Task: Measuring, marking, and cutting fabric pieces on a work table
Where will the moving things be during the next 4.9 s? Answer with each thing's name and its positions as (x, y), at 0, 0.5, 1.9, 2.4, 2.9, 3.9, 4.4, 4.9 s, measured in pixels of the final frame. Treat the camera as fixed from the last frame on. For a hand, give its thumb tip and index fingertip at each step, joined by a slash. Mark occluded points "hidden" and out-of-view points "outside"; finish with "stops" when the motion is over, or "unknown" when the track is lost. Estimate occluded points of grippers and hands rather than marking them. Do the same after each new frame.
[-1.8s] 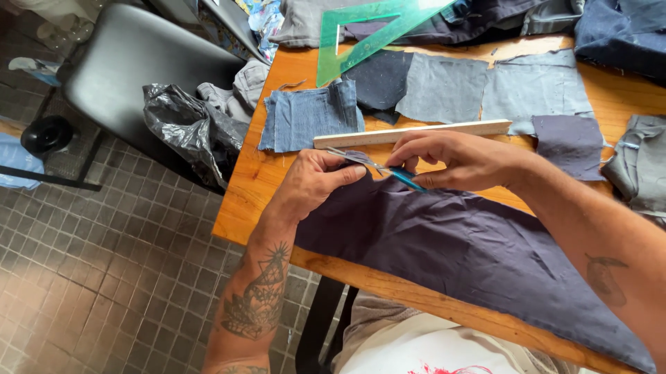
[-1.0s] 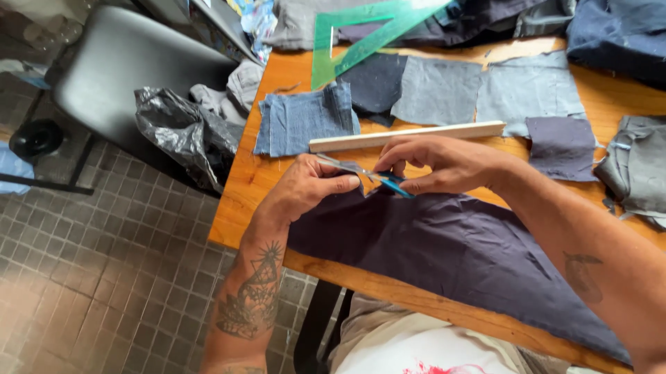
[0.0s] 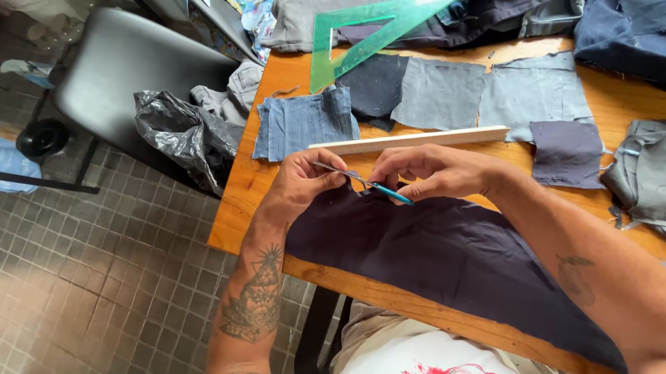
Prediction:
blue-handled scissors: (368, 184) (526, 167) outside stops
long purple fabric panel: (442, 260) (480, 264) (480, 273) (475, 274) (473, 271) (482, 276) (479, 265) (479, 265)
small light blue denim scrap: hidden hidden hidden hidden hidden (535, 166) (515, 229) (164, 92)
thin purple fabric offcut: (343, 175) hidden (387, 66) stops
left hand: (347, 178)/(345, 168) (294, 156)/(289, 154) (516, 302)/(524, 233) (423, 256)/(413, 200) (395, 213)/(396, 202) (397, 214)/(407, 210) (508, 262)/(521, 213) (165, 98)/(157, 82)
right hand: (391, 206)/(376, 195) (553, 203)/(541, 167) (540, 299)/(594, 252) (549, 308)/(614, 255) (517, 278)/(539, 238) (559, 197)/(562, 187) (534, 234)/(537, 227) (563, 257)/(569, 230)

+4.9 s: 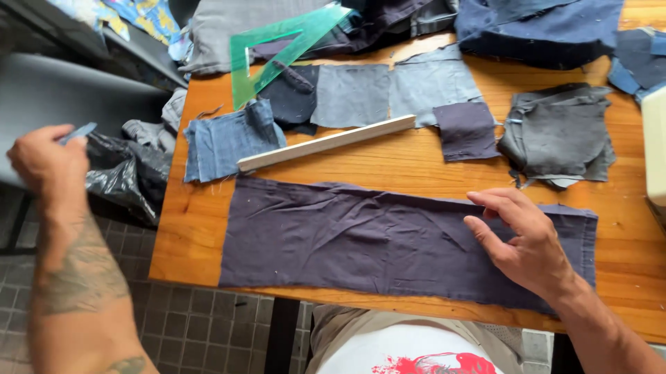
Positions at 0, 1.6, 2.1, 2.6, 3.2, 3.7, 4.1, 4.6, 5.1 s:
green set square: (274, 52) (283, 48) (471, 263) (469, 252) (432, 236) (424, 242) (388, 260) stops
white triangular scale ruler: (327, 143) (327, 143) (327, 143) (327, 143) (327, 143) (327, 143) (327, 143) (335, 135) (457, 210)
left hand: (80, 138)/(69, 124) (262, 116)/(274, 86) (458, 316)/(494, 274) (419, 260)/(423, 186) (384, 247)/(386, 175) (424, 274)/(425, 244) (413, 290)/(375, 268) (342, 137)/(348, 136) (462, 213)/(475, 209)
right hand: (471, 222)/(470, 197) outside outside outside (466, 234)/(481, 195) (495, 237)/(530, 196) (503, 242)/(530, 199) (551, 252)/(567, 228) (564, 244)/(590, 228)

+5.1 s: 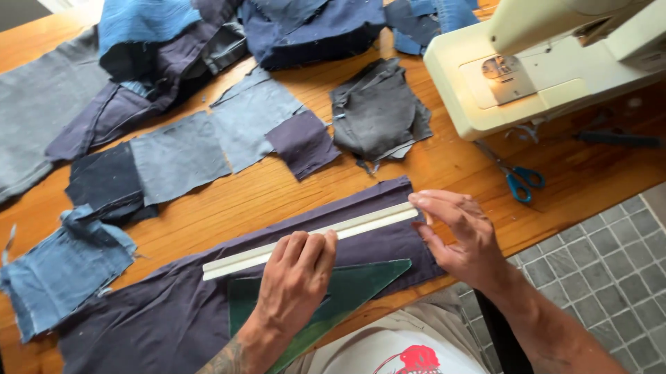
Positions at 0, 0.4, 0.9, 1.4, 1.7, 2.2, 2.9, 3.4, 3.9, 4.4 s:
white triangular scale ruler: (312, 240) (312, 231) (309, 246) (320, 248) (329, 246) (276, 255) (281, 214) (325, 230) (326, 228) (328, 220)
small peach chalk stick: hidden hidden (467, 226) (484, 224) (479, 227) (451, 204) (449, 202) (442, 200) (435, 197) (441, 192)
left hand: (320, 238)/(330, 229) (324, 231)/(331, 222) (331, 249)/(330, 255) (327, 257)/(333, 248) (318, 248)/(320, 242) (300, 258)/(269, 252) (262, 218)/(259, 185) (346, 226)/(335, 244) (298, 245)/(297, 238) (243, 253)/(240, 246)
right hand: (417, 218)/(421, 203) (415, 211)/(417, 189) (429, 245)/(452, 210) (447, 246)/(475, 209) (442, 255)/(472, 214) (418, 227)/(451, 189) (426, 223)/(448, 189) (408, 210)/(408, 196) (422, 197)/(420, 186) (428, 192)/(427, 181)

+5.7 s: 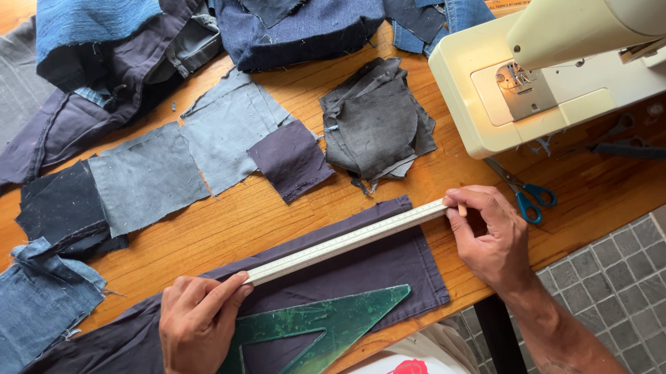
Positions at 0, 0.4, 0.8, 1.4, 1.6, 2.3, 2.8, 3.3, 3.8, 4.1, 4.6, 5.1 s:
small peach chalk stick: (462, 209) (461, 210) (454, 183) (326, 238) (324, 242) (346, 223) (331, 240) (331, 234) (318, 229) (269, 262) (254, 273) (280, 242)
left hand: (245, 283)/(244, 276) (246, 285)/(245, 278) (250, 285)/(248, 278) (253, 288)/(250, 280) (253, 288)/(250, 280) (254, 286)/(250, 279) (254, 287)/(251, 279) (256, 288)/(250, 279) (255, 287)/(250, 279) (250, 287)/(248, 284) (250, 286)/(245, 284) (235, 294)/(233, 295)
right hand: (450, 206)/(451, 195) (451, 208)/(451, 193) (435, 188)/(427, 172) (332, 235)/(321, 234) (331, 242)/(323, 241) (355, 223)/(346, 222) (340, 240)/(333, 238) (338, 235)/(331, 234) (325, 232)/(320, 230) (277, 259)/(271, 260) (259, 269)/(255, 270) (291, 252)/(277, 245)

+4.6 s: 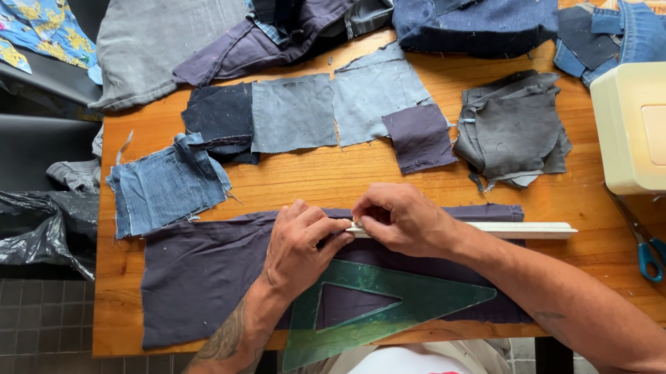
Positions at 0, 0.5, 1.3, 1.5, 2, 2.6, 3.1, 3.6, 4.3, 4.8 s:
long purple fabric panel: (338, 258) (338, 258) (341, 255) (353, 259) (383, 252) (414, 251) stops
green set square: (362, 303) (362, 303) (362, 305) (365, 304) (413, 306) (449, 307) stops
white triangular scale ruler: (456, 230) (443, 231) (402, 238) (419, 241) (382, 239) (367, 234) (359, 233) (370, 228) (378, 225) (376, 227)
small peach chalk stick: (357, 221) (410, 195) (529, 273) (520, 273) (574, 274) (567, 256) (476, 208) (487, 206) (496, 208) (493, 197)
left hand: (352, 230)/(347, 228) (338, 232)/(338, 232) (293, 245)/(296, 240) (310, 249)/(314, 249) (279, 241)/(281, 236) (263, 232)/(263, 228) (251, 235)/(252, 232) (261, 233)/(263, 227) (273, 229)/(275, 223) (272, 230)/(274, 224)
right hand: (362, 220)/(360, 219) (414, 209)/(410, 196) (534, 284)/(535, 274) (526, 282)/(526, 273) (579, 277)/(581, 266) (576, 262)/(581, 255) (487, 213)/(483, 208) (496, 213)/(493, 206) (505, 210)/(504, 207) (497, 204)/(497, 196)

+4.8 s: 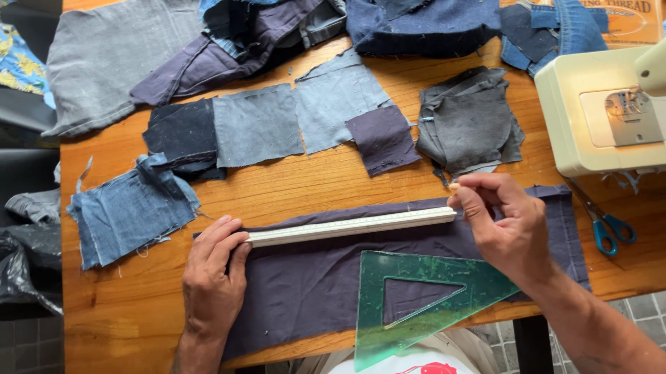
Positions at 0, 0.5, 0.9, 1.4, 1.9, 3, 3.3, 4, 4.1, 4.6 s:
small peach chalk stick: (454, 187) (344, 211) (344, 219) (344, 219) (355, 169) (366, 155) (403, 134) (353, 173) (349, 177) (331, 220)
right hand: (458, 194)/(458, 186) (345, 208)/(346, 210) (343, 214)/(343, 213) (343, 214)/(342, 213) (367, 172)/(360, 166) (377, 154)/(375, 149) (417, 134)/(414, 127) (368, 172)/(361, 171) (364, 175)/(356, 176) (336, 215)/(331, 215)

